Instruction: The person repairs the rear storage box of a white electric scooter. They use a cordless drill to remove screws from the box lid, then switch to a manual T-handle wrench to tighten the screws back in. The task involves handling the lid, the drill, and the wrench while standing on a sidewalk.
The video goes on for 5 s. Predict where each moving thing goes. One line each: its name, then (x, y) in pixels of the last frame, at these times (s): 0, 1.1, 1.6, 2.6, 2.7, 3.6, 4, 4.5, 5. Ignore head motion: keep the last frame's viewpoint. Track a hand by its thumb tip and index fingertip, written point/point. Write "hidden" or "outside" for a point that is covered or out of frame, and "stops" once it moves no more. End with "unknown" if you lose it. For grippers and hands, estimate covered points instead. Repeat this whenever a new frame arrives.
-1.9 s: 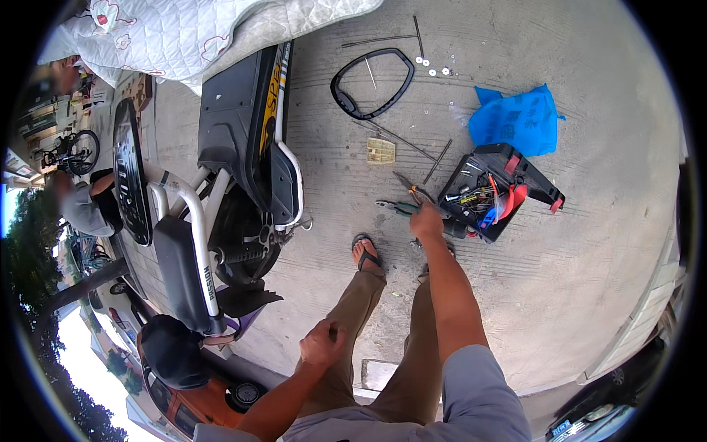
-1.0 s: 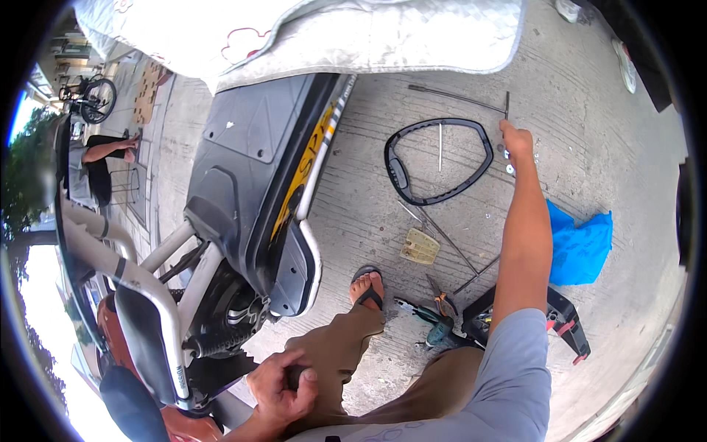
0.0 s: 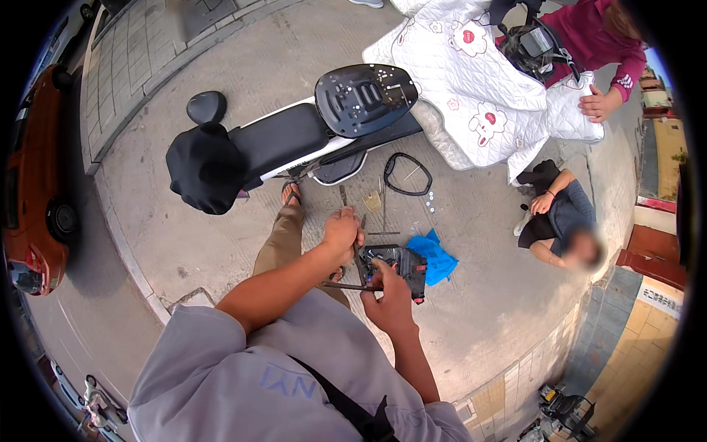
black T-handle wrench: (351, 286) (350, 42) (340, 35) (330, 41) (327, 43) (325, 44) (330, 46) (312, 40) (314, 33)
left hand: (352, 210)/(359, 213) (343, 99)/(349, 102) (349, 99)/(354, 103) stops
right hand: (367, 288)/(374, 268) (398, 47)/(402, 53) (387, 41)/(390, 45) (382, 43)/(384, 43) (381, 44)/(382, 44) (389, 43)/(377, 40) (394, 48)/(381, 44) (387, 50)/(347, 39) (389, 38)/(355, 26)

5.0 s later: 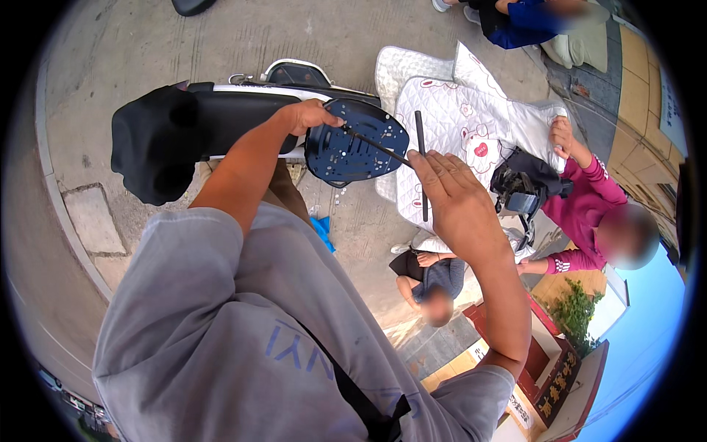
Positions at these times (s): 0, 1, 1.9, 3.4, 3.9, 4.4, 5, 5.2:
black T-handle wrench: (383, 148) (390, 151) (395, 156) hidden (250, 246) (226, 224) (227, 220) (222, 224)
left hand: (342, 124)/(342, 122) (338, 124)/(340, 121) (341, 125)/(340, 124) (257, 163)/(259, 157) (201, 210)/(198, 200) (191, 199)/(193, 191) (197, 205)/(200, 196) (192, 208)/(194, 199)
right hand: (432, 192)/(421, 153) (424, 183)/(434, 183) (430, 171)/(429, 200) unknown

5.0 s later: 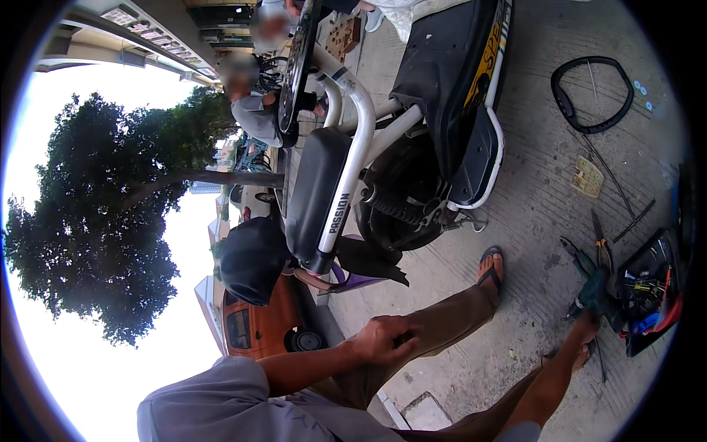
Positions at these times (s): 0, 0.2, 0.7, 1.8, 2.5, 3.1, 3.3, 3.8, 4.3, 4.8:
black T-handle wrench: (598, 349) (582, 360) (457, 368) (220, 57) (216, 81) (219, 82) (220, 80) (198, 96) (199, 91) (196, 88)
left hand: (415, 341)/(419, 328) (411, 349)/(414, 336) (419, 384)/(427, 394) (320, 146)/(337, 142) (336, 122)/(342, 110) (345, 102)/(344, 102) (344, 93)/(347, 93) (313, 86)/(339, 81) (330, 90)/(347, 86) (327, 90)/(343, 84)
right hand: (589, 308)/(593, 315) (578, 333)/(579, 343) (384, 399)/(395, 407) (193, 36)/(202, 26) (188, 63)/(187, 59) (191, 62)/(192, 56) (192, 60)/(193, 54) (175, 75)/(180, 84) (162, 59)/(178, 71) (177, 64)/(183, 64)

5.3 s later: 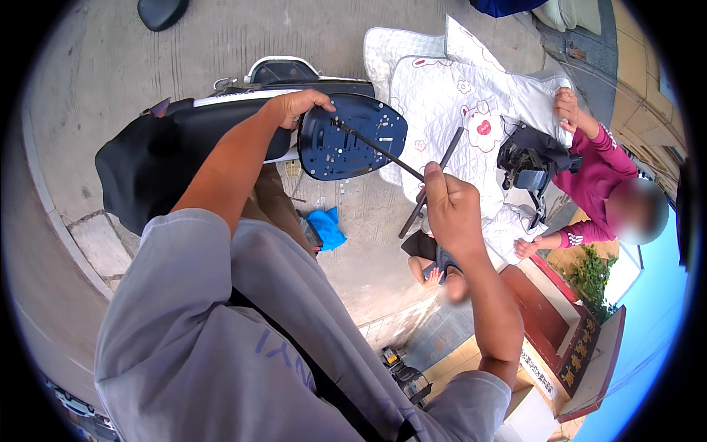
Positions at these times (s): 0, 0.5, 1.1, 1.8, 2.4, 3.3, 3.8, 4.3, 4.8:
black T-handle wrench: (387, 154) (370, 150) (385, 148) (383, 153) (378, 149) (376, 151) (375, 146) (376, 137) (364, 138)
left hand: (331, 112)/(333, 115) (327, 111)/(330, 113) (328, 112)/(329, 114) (331, 110)/(331, 112) (340, 101)/(331, 110) stops
right hand: (419, 172)/(425, 200) (422, 200)/(411, 172) (432, 152)/(452, 148) (422, 162)/(420, 187) (421, 194)/(429, 186) (406, 183)/(424, 180) (425, 190)/(418, 157) (407, 152)/(418, 179) (406, 151)/(432, 118)

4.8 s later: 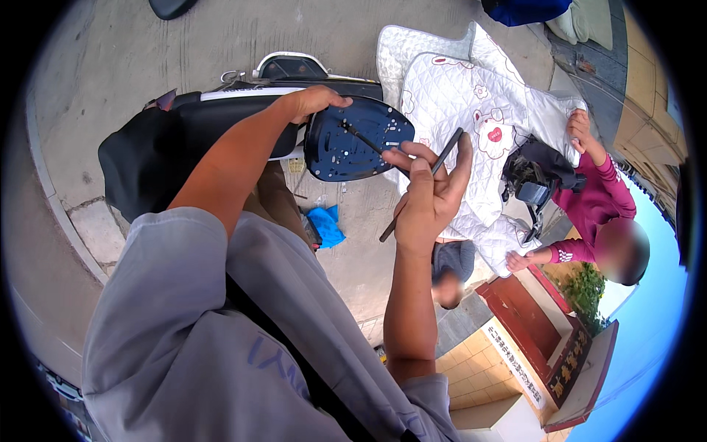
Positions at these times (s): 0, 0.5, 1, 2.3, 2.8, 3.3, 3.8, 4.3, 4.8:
black T-handle wrench: (376, 147) (389, 159) (371, 222) (377, 148) (380, 154) (375, 148) (381, 148) (377, 146) (376, 151)
left hand: (353, 104)/(345, 107) (352, 106)/(343, 110) (346, 102)/(343, 110) (342, 127)/(339, 123) (342, 128)/(336, 124) (341, 120)/(340, 123) (362, 97)/(355, 106) (343, 118)/(343, 117) (346, 127)/(345, 122)
right hand: (417, 164)/(445, 132) (432, 201)/(414, 180) (383, 197)/(376, 181) (418, 185)/(417, 180) (412, 184)/(408, 180) (407, 170)/(407, 154) (424, 160)/(434, 141) (433, 187)/(426, 176) (408, 182)/(410, 196)

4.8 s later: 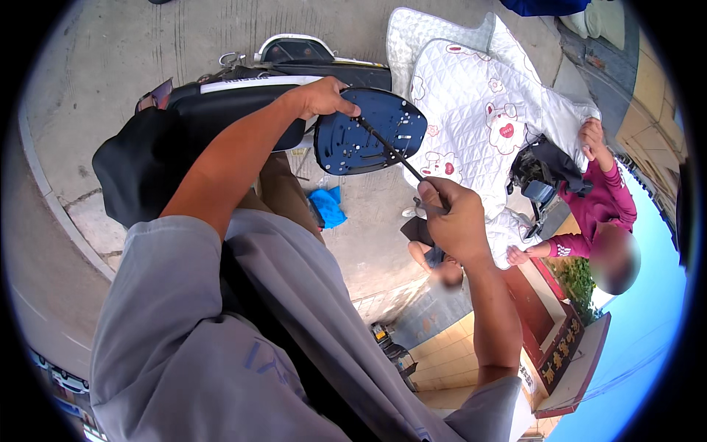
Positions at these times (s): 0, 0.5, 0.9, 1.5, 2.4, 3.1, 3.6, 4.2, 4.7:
black T-handle wrench: (394, 151) (392, 149) (412, 156) (406, 156) (399, 155) (411, 174) (430, 168) (408, 170) (403, 167)
right hand: (427, 186)/(427, 200) (418, 183)/(415, 154) (475, 164)/(494, 158) (444, 212)/(433, 193) (430, 181)/(422, 177) (453, 195)/(459, 188) (469, 203)/(463, 196) (433, 205)/(436, 196) (433, 202)/(437, 193)

